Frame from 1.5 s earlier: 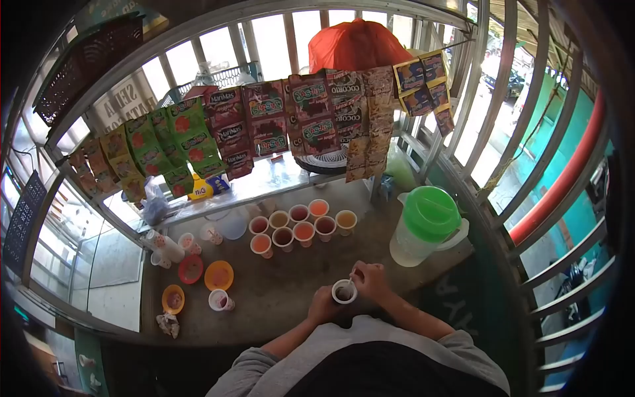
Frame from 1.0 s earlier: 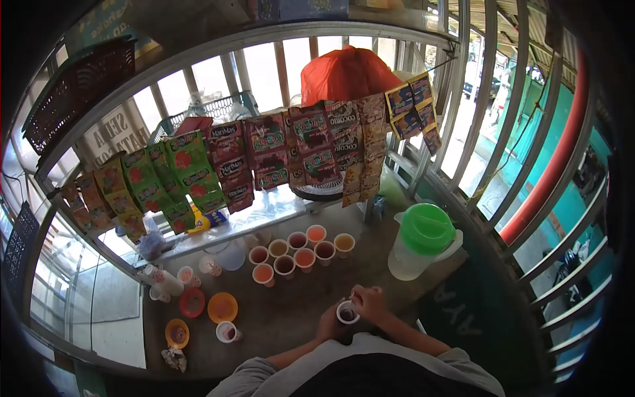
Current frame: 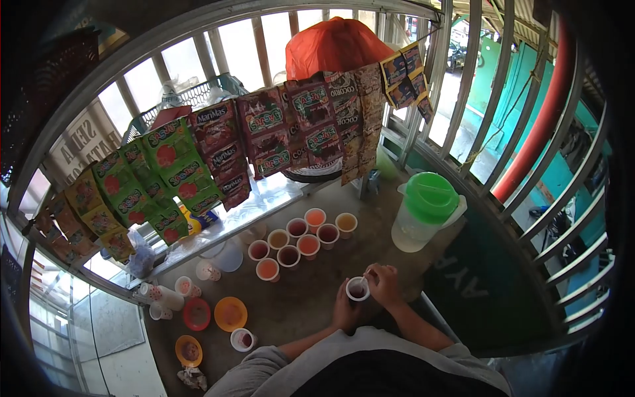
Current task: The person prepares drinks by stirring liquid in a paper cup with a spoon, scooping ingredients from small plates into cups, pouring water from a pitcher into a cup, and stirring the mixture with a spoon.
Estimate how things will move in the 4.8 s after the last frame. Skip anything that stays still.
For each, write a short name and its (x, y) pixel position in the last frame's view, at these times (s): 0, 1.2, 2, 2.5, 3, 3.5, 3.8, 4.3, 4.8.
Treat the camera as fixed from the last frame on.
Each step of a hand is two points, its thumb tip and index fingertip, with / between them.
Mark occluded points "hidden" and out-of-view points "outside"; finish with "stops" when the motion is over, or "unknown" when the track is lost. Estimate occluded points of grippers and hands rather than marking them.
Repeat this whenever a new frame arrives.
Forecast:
right hand: (366, 276)/(366, 274) (368, 274)/(365, 268) (357, 273)/(354, 270) (356, 268)/(353, 267) (357, 274)/(354, 272) (358, 273)/(355, 271) (357, 275)/(354, 273) (364, 277)/(360, 275) (362, 271)/(359, 271)

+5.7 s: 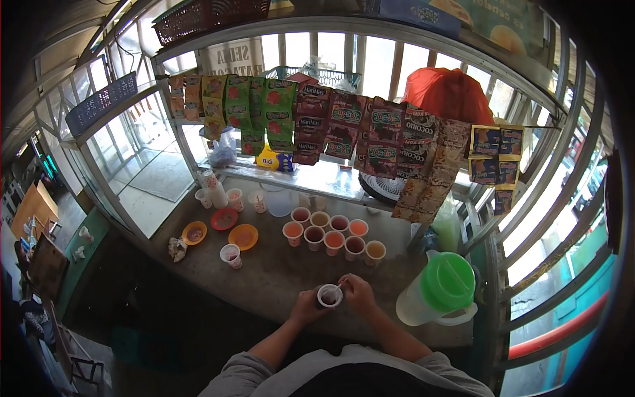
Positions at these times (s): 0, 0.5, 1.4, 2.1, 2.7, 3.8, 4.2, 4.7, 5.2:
white patterned paper cup: (329, 296) (328, 297) (306, 293) (309, 292) (308, 291) (307, 292) (305, 292) (305, 287) (303, 287)
white plastic spoon: (338, 287) (333, 289) (310, 286) (311, 285) (309, 284) (307, 287) (305, 288) (306, 282) (304, 281)
left hand: (334, 307)/(329, 290) (329, 310)/(325, 294) (303, 306)/(302, 289) (303, 306)/(302, 288) (303, 306)/(301, 289) (302, 306)/(301, 289) (301, 306)/(300, 290) (300, 299)/(301, 278) (301, 304)/(301, 278)
right hand: (345, 283)/(343, 281) (337, 285)/(336, 283) (315, 283)/(315, 282) (316, 284)/(314, 283) (313, 282)/(312, 282) (312, 285)/(310, 284) (311, 285)/(309, 284) (313, 279)/(315, 278) (309, 278)/(309, 278)

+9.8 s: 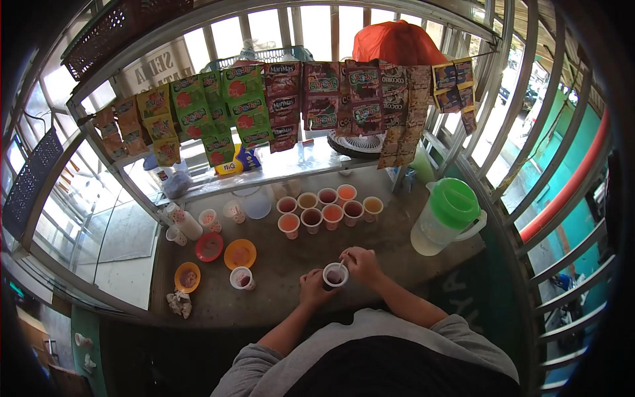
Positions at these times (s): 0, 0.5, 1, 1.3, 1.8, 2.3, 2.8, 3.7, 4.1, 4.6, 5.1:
white patterned paper cup: (334, 275) (335, 275) (335, 276) (335, 276) (335, 277) (335, 277) (335, 277) (341, 272) (350, 264) stops
white plastic spoon: (340, 264) (341, 267) (341, 267) (342, 264) (341, 269) (338, 269) (339, 268) (349, 262) (361, 253) (356, 254) (353, 257)
left hand: (340, 290)/(329, 273) (337, 290)/(329, 273) (337, 290)/(329, 273) (337, 290)/(328, 273) (338, 290)/(329, 273) (338, 290)/(329, 273) (339, 291)/(331, 274) (350, 283)/(338, 270) (359, 274)/(342, 262) (356, 275)/(341, 266) (354, 273)/(339, 260)
right hand: (345, 257)/(344, 259) (343, 259)/(343, 260) (344, 259)/(343, 261) (345, 259)/(344, 260) (344, 260)/(343, 263) (341, 261)/(340, 263) (342, 258)/(342, 261) (353, 256)/(352, 256) (366, 249)/(363, 249) (357, 245)/(356, 246) (360, 254)/(356, 254)

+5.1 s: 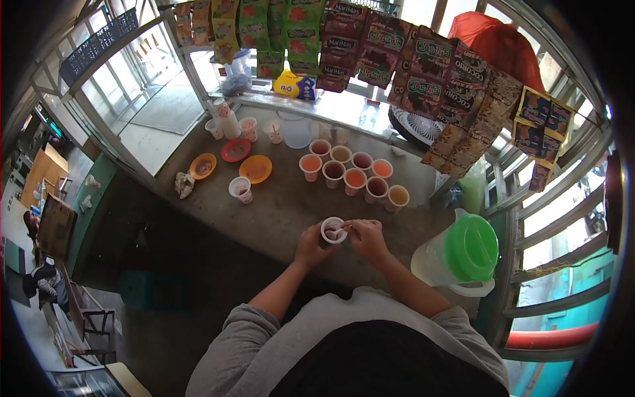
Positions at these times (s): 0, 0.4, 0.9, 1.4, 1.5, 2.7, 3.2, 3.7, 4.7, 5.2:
white patterned paper cup: (333, 231) (305, 226) (234, 207) (213, 182) (213, 181) (223, 176) stops
white plastic spoon: (340, 228) (327, 208) (272, 199) (244, 186) (244, 185) (255, 184) (251, 168) (248, 175) (252, 180) (246, 168)
left hand: (335, 245)/(330, 224) (310, 233)/(297, 214) (238, 214)/(222, 200) (212, 191)/(206, 173) (212, 190)/(207, 172) (221, 185)/(218, 169) unknown
right hand: (349, 230)/(345, 228) (349, 207)/(346, 206) (296, 187)/(291, 189) (263, 176)/(259, 178) (263, 177)/(259, 179) (276, 174)/(271, 177) (274, 160)/(270, 161) (265, 167)/(263, 169) (273, 170)/(268, 172) (264, 163)/(262, 164)

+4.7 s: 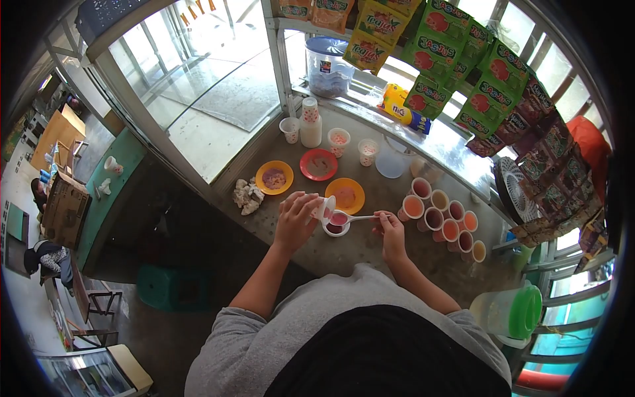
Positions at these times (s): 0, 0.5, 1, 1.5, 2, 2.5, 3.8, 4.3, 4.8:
white patterned paper cup: (324, 209) (324, 209) (324, 210) (325, 209) (325, 209) (326, 209) (298, 209) (282, 220) (273, 226)
white plastic spoon: (354, 218) (359, 210) (355, 219) (355, 219) (358, 213) (354, 220) (348, 221) (314, 183) (285, 166)
left hand: (316, 217)/(321, 201) (315, 218)/(319, 198) (318, 219)/(324, 203) (317, 218)/(322, 202) (317, 217)/(322, 202) (319, 217)/(328, 206) (306, 215)/(291, 194) (295, 231)/(279, 213) (282, 236)/(273, 225)
right hand: (383, 213)/(375, 214) (385, 211)/(379, 210) (382, 216)/(375, 216) (384, 215)/(377, 215) (387, 212)/(380, 211) (381, 215)/(375, 216) (361, 229)/(358, 226) (339, 173)/(333, 175) (299, 168)/(294, 164)

